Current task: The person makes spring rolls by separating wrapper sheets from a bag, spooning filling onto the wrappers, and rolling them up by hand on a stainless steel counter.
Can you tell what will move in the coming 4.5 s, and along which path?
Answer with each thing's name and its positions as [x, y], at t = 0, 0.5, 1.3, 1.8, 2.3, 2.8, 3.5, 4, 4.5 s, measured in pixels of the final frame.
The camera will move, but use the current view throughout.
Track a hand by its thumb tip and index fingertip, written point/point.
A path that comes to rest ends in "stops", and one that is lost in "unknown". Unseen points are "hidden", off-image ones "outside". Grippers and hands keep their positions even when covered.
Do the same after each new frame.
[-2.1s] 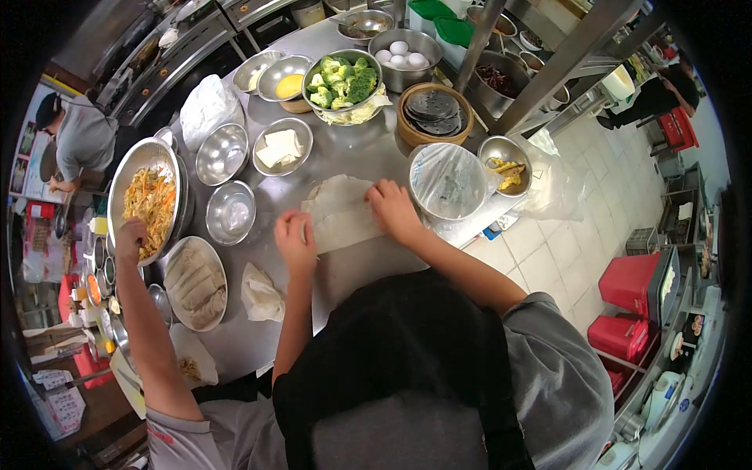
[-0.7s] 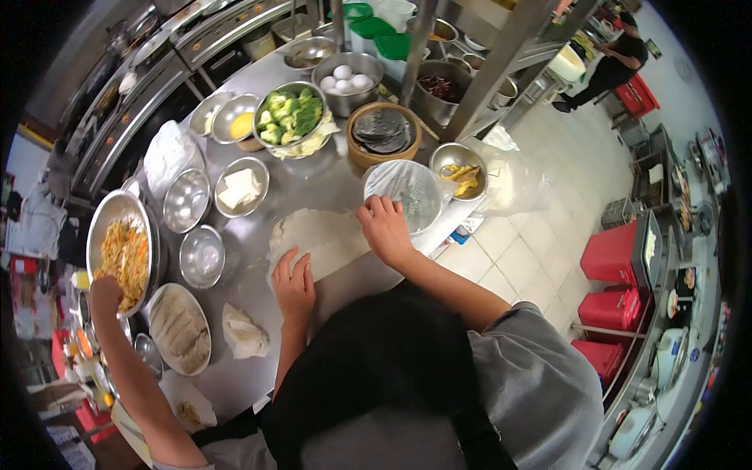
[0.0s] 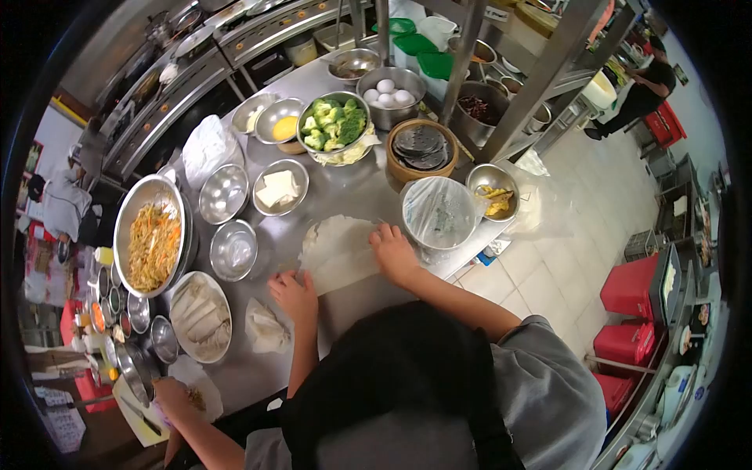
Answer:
left hand: [306, 274]/[291, 272] [313, 273]/[293, 270] [336, 276]/[334, 265] [341, 274]/[334, 267] [341, 273]/[332, 264] [330, 274]/[324, 263] [349, 283]/[344, 273] [339, 290]/[334, 281] [325, 282]/[313, 268]
right hand: [380, 250]/[374, 237] [372, 265]/[367, 255] [377, 255]/[372, 249] [366, 262]/[368, 252] [370, 257]/[369, 251] [372, 254]/[369, 249] [372, 255]/[370, 251] [299, 247]/[300, 246] [156, 297]/[155, 293]

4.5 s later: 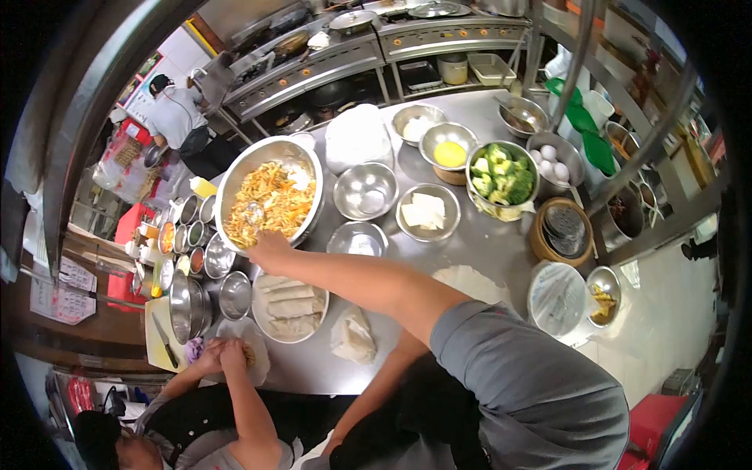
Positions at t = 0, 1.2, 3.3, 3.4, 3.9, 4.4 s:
metal spoon: [256, 221] [285, 167] [289, 174] stops
right hand: [255, 262]/[255, 257] [301, 178]/[295, 174] [298, 194]/[299, 192] [297, 190]/[300, 188] stops

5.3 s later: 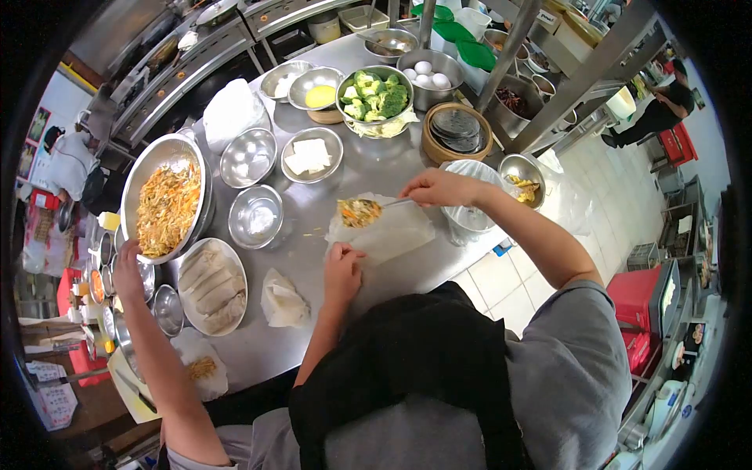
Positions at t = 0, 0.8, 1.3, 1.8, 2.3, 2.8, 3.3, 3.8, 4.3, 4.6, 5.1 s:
metal spoon: [382, 206] [397, 228] [404, 236] [411, 240] [407, 231] [409, 216] [242, 152] [175, 167] [187, 162] [185, 161] [184, 155]
portion of shredded vegetable filling: [358, 211] [376, 237] [378, 242] [384, 239] stops
left hand: [358, 266]/[363, 256] [363, 253]/[360, 246] [378, 257]/[363, 238] [378, 254]/[368, 233] [371, 251]/[365, 233] [369, 245]/[362, 239] [379, 253]/[368, 229] [374, 247]/[364, 225] [377, 253]/[369, 233] [379, 249]/[367, 226] [375, 253]/[368, 234]
right hand: [411, 197]/[401, 202] [423, 228]/[413, 222] [435, 239]/[429, 233] [444, 244]/[439, 238] [436, 236]/[432, 230] [440, 220]/[436, 219] [272, 156]/[260, 151] [188, 179]/[188, 177] [192, 164]/[197, 167] [192, 158]/[191, 166] [199, 144]/[197, 150]

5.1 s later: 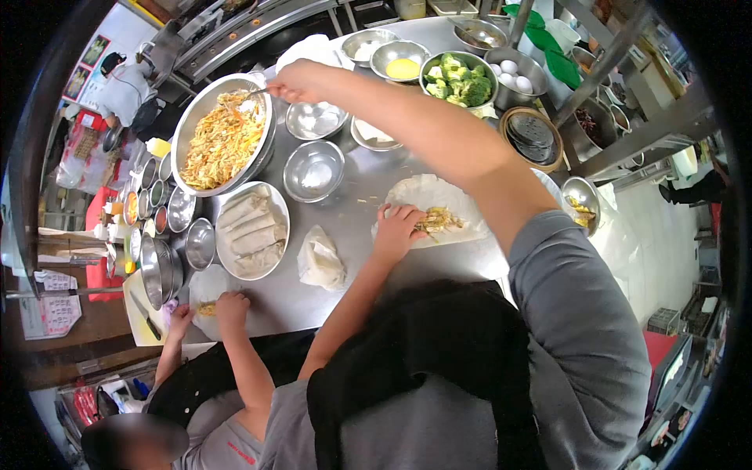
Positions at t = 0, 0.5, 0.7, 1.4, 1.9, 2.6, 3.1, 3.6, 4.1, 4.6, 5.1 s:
metal spoon: [254, 95] [461, 180] [471, 208] [474, 202] [265, 112] stops
left hand: [426, 236]/[424, 216] [415, 236]/[408, 213] [417, 220]/[415, 206] [438, 236]/[436, 214] [434, 241]/[430, 213] [433, 239]/[431, 208] [428, 234]/[427, 212] [412, 236]/[413, 213] [406, 224]/[403, 214] [423, 233]/[424, 208] [431, 234]/[430, 208]
right hand: [272, 87]/[269, 92] [495, 185]/[482, 183] [504, 217]/[490, 209] [506, 212]/[494, 207] [297, 128]/[289, 115] [415, 194]/[408, 176] [441, 230]/[436, 212] [451, 229]/[448, 211] [457, 230]/[458, 214] [447, 232]/[440, 211] [439, 232]/[436, 211]

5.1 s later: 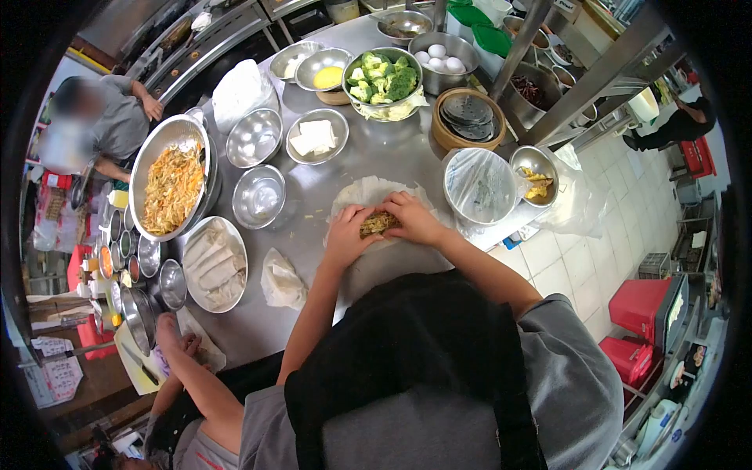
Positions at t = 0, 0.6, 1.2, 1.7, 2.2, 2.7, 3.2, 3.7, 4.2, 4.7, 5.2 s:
left hand: [379, 236]/[372, 211] [353, 244]/[346, 226] [348, 234]/[345, 228] [360, 240]/[349, 218] [370, 237]/[364, 212] [371, 241]/[364, 214] [343, 237]/[333, 227] [354, 240]/[348, 218] [367, 241]/[360, 213] [376, 236]/[370, 213] [347, 227]/[334, 214]
right hand: [388, 232]/[380, 212] [413, 230]/[413, 211] [421, 226]/[418, 220] [390, 223]/[388, 217] [404, 227]/[395, 205] [407, 226]/[400, 207] [412, 226]/[408, 206] [404, 231]/[401, 203] [396, 234]/[392, 207] [392, 234]/[386, 211] [403, 216]/[397, 201]

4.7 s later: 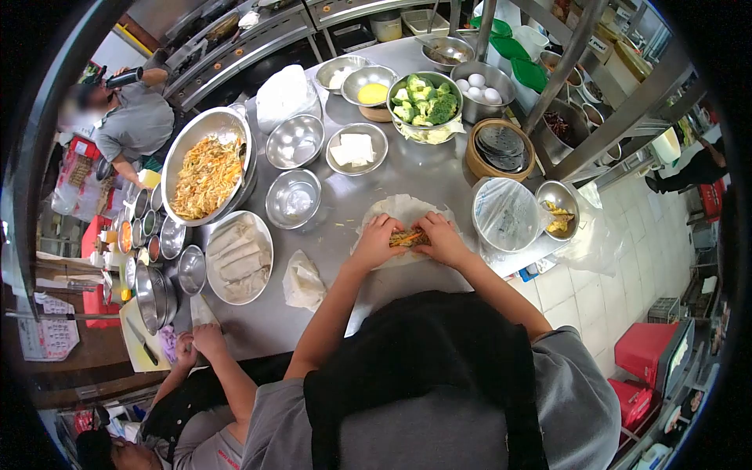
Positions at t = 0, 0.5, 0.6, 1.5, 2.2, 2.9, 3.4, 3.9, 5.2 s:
portion of shredded vegetable filling: [408, 239] [404, 239] [404, 239] [404, 240] [406, 242] [391, 244] [388, 246] hidden [416, 238]
left hand: [402, 251]/[400, 229] [376, 239]/[365, 226] [363, 243]/[353, 232] [404, 253]/[402, 232] [403, 250]/[397, 231] [364, 254]/[352, 249] [373, 252]/[365, 253] [396, 251]/[389, 245] [401, 253]/[399, 244]
right hand: [418, 252]/[415, 229] [431, 235]/[427, 220] [428, 234]/[425, 220] [414, 249]/[409, 231] [420, 247]/[417, 230] [395, 256]/[389, 234] [392, 257]/[386, 241] [397, 252]/[392, 241] [426, 230]/[425, 227]

